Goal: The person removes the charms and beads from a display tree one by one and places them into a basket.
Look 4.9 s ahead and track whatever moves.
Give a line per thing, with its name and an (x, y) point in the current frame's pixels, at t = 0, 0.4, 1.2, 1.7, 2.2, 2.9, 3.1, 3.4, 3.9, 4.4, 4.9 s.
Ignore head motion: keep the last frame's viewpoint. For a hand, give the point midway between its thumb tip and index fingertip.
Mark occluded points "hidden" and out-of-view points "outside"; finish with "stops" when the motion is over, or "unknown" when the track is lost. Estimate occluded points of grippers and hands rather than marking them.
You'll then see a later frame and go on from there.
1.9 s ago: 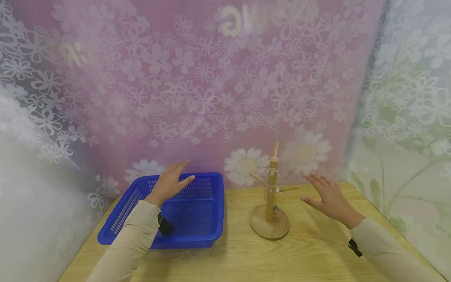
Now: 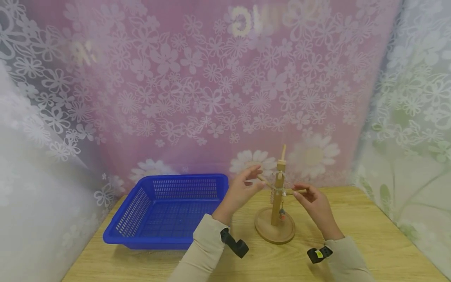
pale bead bracelet with white charm: (279, 183) (279, 183) (279, 184) (278, 184) (278, 184) (276, 184) (274, 183) (270, 182) (238, 177) (217, 176) (203, 177)
left hand: (268, 173) (275, 175) (278, 179) (275, 175) (278, 174) (272, 173) (271, 173) (265, 172) (236, 166) (214, 167) (201, 169)

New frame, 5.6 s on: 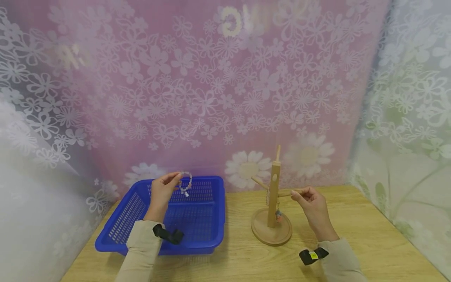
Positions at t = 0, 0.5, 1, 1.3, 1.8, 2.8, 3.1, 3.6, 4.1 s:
pale bead bracelet with white charm: (185, 183) (186, 190) (182, 201) (179, 205) (177, 207) (184, 218) stops
left hand: (187, 173) (189, 180) (186, 191) (183, 197) (182, 200) (189, 188) (197, 186) (212, 186) (227, 189)

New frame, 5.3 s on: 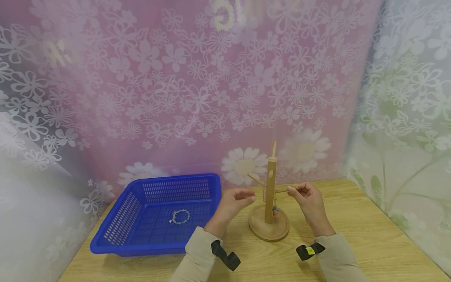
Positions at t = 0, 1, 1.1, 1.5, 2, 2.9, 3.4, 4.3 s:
pink bead bracelet: (264, 193) (265, 192) (265, 193) (265, 194) (262, 193) (252, 186) (246, 180) (230, 173)
left hand: (259, 196) (270, 196) (271, 195) (270, 190) (267, 184) (258, 174) (251, 168) (234, 164)

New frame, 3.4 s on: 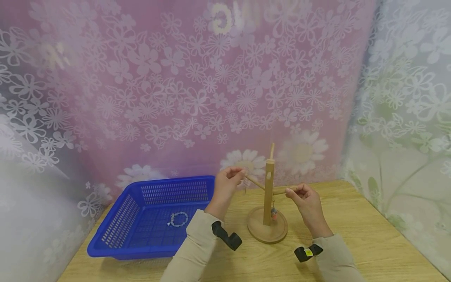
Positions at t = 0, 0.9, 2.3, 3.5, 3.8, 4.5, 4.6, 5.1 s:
pink bead bracelet: (245, 182) (229, 175) (195, 186) (185, 199) (185, 202) (191, 213) stops
left hand: (250, 170) (232, 166) (197, 178) (189, 191) (188, 194) (186, 192) (186, 191) (190, 188)

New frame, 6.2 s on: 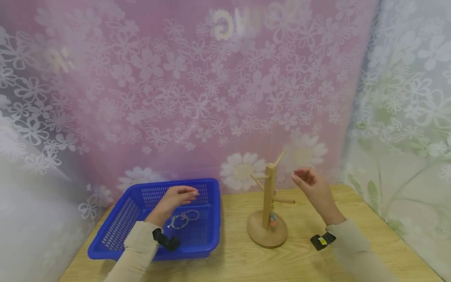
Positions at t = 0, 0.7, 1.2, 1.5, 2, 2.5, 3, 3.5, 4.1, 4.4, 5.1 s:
blue and orange charm keychain: (273, 219) (273, 219) (273, 219) (273, 219) (273, 219) (273, 219) (273, 219) (263, 217) (265, 217) (263, 216) (263, 215)
left hand: (202, 191) (221, 197) (235, 200) (244, 200) (255, 203) (265, 213) (266, 218) (268, 222) stops
right hand: (297, 174) (286, 153) (282, 154) (284, 157) (289, 158) (286, 163) stops

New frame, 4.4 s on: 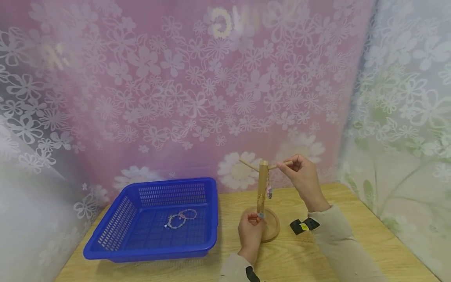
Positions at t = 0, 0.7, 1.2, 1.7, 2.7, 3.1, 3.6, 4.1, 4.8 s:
blue and orange charm keychain: (261, 215) (261, 214) (263, 215) (259, 214) (254, 205) (249, 203) (237, 205) (226, 204) (209, 207)
left hand: (266, 217) (268, 219) (270, 220) (266, 218) (256, 211) (252, 208) (242, 209) (230, 207) (211, 210)
right hand: (284, 164) (285, 164) (286, 165) (286, 164) (286, 165) (286, 165) (287, 166) (286, 168) (283, 173)

